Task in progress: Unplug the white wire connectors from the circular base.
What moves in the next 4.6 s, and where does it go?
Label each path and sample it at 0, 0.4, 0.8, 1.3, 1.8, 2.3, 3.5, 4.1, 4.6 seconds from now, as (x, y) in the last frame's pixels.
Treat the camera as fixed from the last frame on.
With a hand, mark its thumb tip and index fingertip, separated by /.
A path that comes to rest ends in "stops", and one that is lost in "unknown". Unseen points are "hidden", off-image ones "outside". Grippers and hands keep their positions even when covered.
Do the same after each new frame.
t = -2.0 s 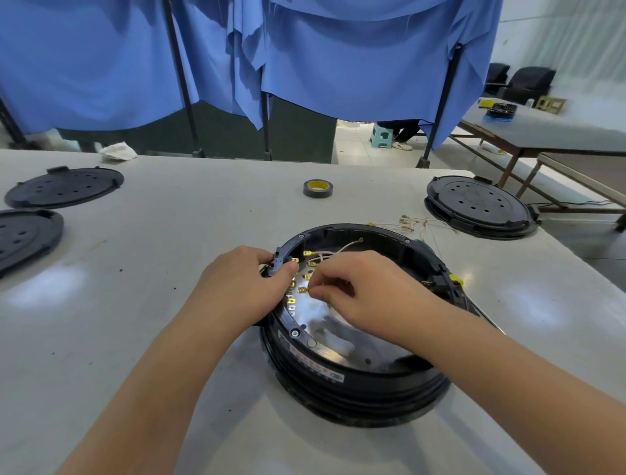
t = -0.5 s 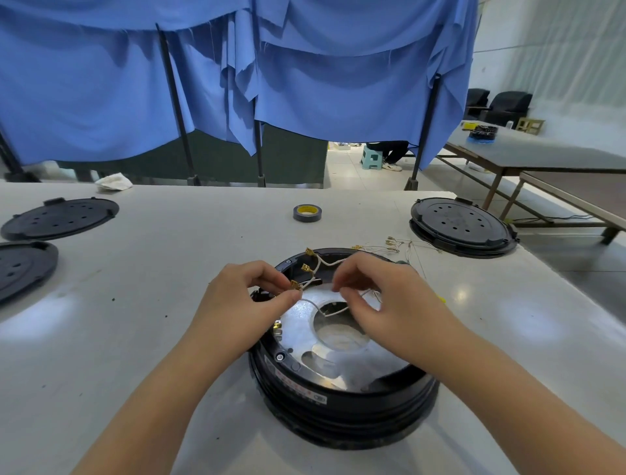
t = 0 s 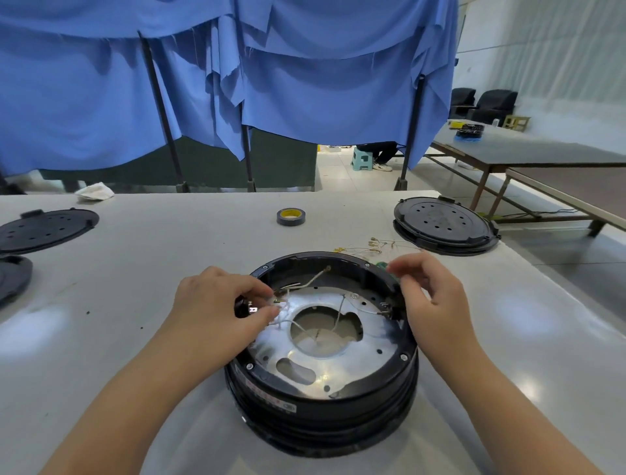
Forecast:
round black base with metal plate: (323, 351) (318, 352) (314, 351) (313, 353) (313, 352) (314, 352) (313, 352) (312, 352) (308, 352)
bunch of white connector wires: (311, 302) (348, 302) (293, 290) (295, 294) (294, 291) (295, 288) (285, 301) (285, 299) (286, 291)
left hand: (279, 299)/(280, 287) (350, 316)/(354, 300) (376, 316)/(374, 307) (391, 301)/(376, 309) (388, 300)/(377, 308) (385, 303)/(375, 315) (372, 309)/(370, 326) (373, 305)/(370, 323) (372, 309)/(368, 320)
right hand: (405, 281)/(389, 271) (404, 295)/(388, 274) (405, 296)/(389, 272) (404, 294)/(391, 273) (406, 297)/(391, 273) (405, 296)/(390, 274) (389, 287)/(390, 276) stops

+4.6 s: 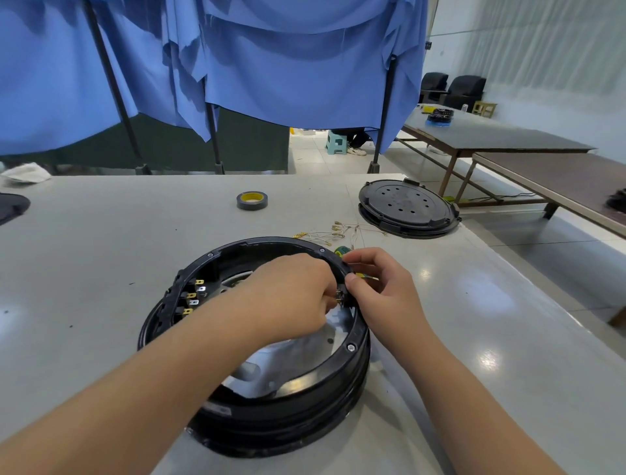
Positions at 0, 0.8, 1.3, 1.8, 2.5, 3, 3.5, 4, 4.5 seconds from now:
bunch of white connector wires: (235, 280) (235, 278) (236, 278) (238, 277) (258, 294) (275, 310) (276, 268) (259, 247) (385, 199)
left hand: (327, 296)/(323, 307) (327, 297)/(317, 308) (326, 296)/(317, 307) (324, 296)/(318, 307) (311, 300)/(294, 312) (304, 251)/(308, 271) (293, 214)/(298, 215) (236, 191)/(258, 188) (256, 260)/(258, 219)
right hand: (348, 276)/(341, 260) (349, 275)/(341, 262) (349, 275)/(341, 263) (349, 275)/(340, 264) (349, 275)/(338, 264) (348, 273)/(336, 264) (345, 271)/(331, 259) (294, 269)/(294, 269) (395, 198)/(394, 203)

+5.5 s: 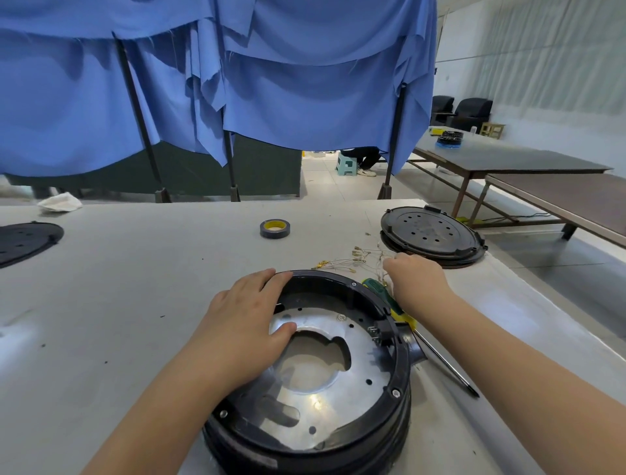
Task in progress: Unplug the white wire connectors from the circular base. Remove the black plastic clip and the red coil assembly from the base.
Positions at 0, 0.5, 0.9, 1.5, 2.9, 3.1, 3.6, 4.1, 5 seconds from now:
round black base with metal plate: (308, 379) (305, 383) (292, 382) (274, 387) stops
bunch of white connector wires: (377, 262) (399, 276) stops
black plastic clip with terminals: (380, 332) (380, 332) (380, 332) (360, 339) (362, 328) (362, 327) (362, 321) (364, 309) (364, 298)
left hand: (297, 310)/(292, 256) (277, 299)/(287, 275) (254, 303)/(259, 274) (366, 308)/(352, 340) (369, 307)/(357, 340) (369, 307)/(352, 338) (366, 305)/(354, 336) (368, 281)/(353, 334) (369, 359)/(348, 290)
right hand: (400, 277)/(391, 270) (383, 287)/(380, 295) (379, 301)/(372, 307) (371, 313)/(348, 304) (354, 341)/(351, 290) (354, 338)/(352, 290) (353, 336)/(347, 293) (358, 321)/(353, 313) (355, 300)/(353, 295)

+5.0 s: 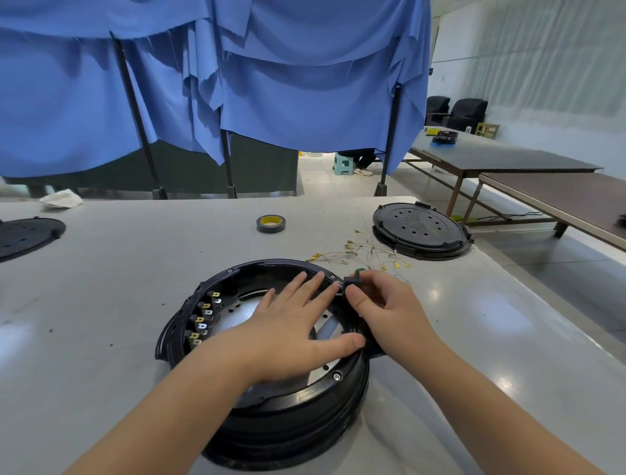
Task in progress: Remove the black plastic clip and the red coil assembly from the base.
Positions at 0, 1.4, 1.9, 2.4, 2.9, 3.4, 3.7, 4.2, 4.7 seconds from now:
round black base with metal plate: (267, 362) (271, 353) (270, 353) (276, 359) (280, 357) (315, 356) (321, 354) (320, 356) (315, 356)
black plastic clip with terminals: (352, 283) (339, 263) (344, 269) (344, 269) (343, 270) hidden hidden hidden hidden
left hand: (356, 338)/(338, 278) (360, 337)/(342, 274) (362, 337)/(343, 276) (369, 327)/(349, 276) (211, 275)/(214, 263) (243, 284)/(248, 298) (250, 287)/(261, 292) (245, 296)/(264, 292) (243, 297)/(271, 299)
right hand: (344, 285)/(342, 280) (332, 271)/(330, 255) (344, 269)/(339, 259) (340, 280)/(329, 266) (348, 306)/(335, 289) (353, 271)/(326, 254) (341, 267)/(311, 254) (298, 268)/(288, 266) (254, 345)/(246, 354)

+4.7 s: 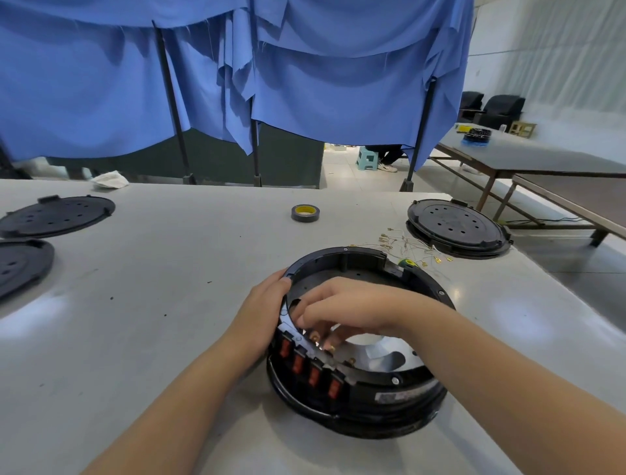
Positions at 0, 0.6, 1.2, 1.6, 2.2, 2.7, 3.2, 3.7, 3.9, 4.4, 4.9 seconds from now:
left hand: (291, 280)/(317, 283) (290, 280)/(311, 286) (288, 281)/(308, 282) (288, 279)/(308, 282) (286, 280)/(307, 280) (285, 281)/(305, 283) (285, 280)/(306, 281) (293, 290)/(267, 311) (291, 358)/(273, 351) (289, 356)/(274, 354) (281, 364)/(267, 361)
right hand: (301, 325)/(294, 333) (296, 327)/(291, 330) (295, 328)/(303, 323) (283, 317)/(298, 325) (278, 328)/(288, 328) (278, 325)/(291, 327) (278, 322)/(290, 328) (279, 317)/(300, 331) (286, 319)/(296, 330) (291, 327)/(294, 334) (287, 327)/(291, 335)

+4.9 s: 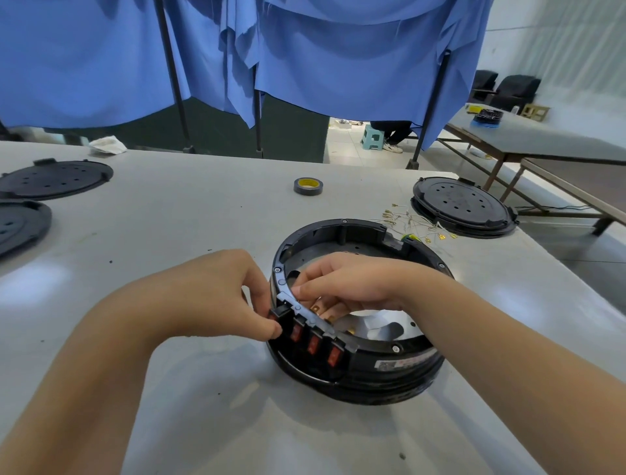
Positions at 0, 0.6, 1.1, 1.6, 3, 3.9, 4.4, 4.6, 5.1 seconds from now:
round black base with metal plate: (360, 310) (358, 312) (362, 311) (365, 309) (355, 300) (358, 297) stops
red and black switch block: (280, 317) (268, 303) (336, 242) (457, 254) (450, 265) stops
green and yellow screwdriver: (411, 237) (411, 237) (411, 237) (411, 237) (493, 263) (482, 270) (474, 275) stops
left hand: (281, 328)/(267, 325) (266, 314)/(259, 317) (334, 259)/(337, 257) (323, 264)/(323, 278) (303, 243)/(309, 280) (306, 267)/(318, 277) (295, 249)/(311, 236) (293, 247)/(313, 240) (289, 245)/(314, 242)
right hand: (288, 294)/(292, 302) (289, 291)/(291, 301) (337, 251)/(336, 247) (454, 252)/(454, 257) (479, 257)/(492, 256) (450, 211)/(443, 199) (303, 282)/(330, 306) (295, 274)/(324, 305) (303, 265)/(313, 304)

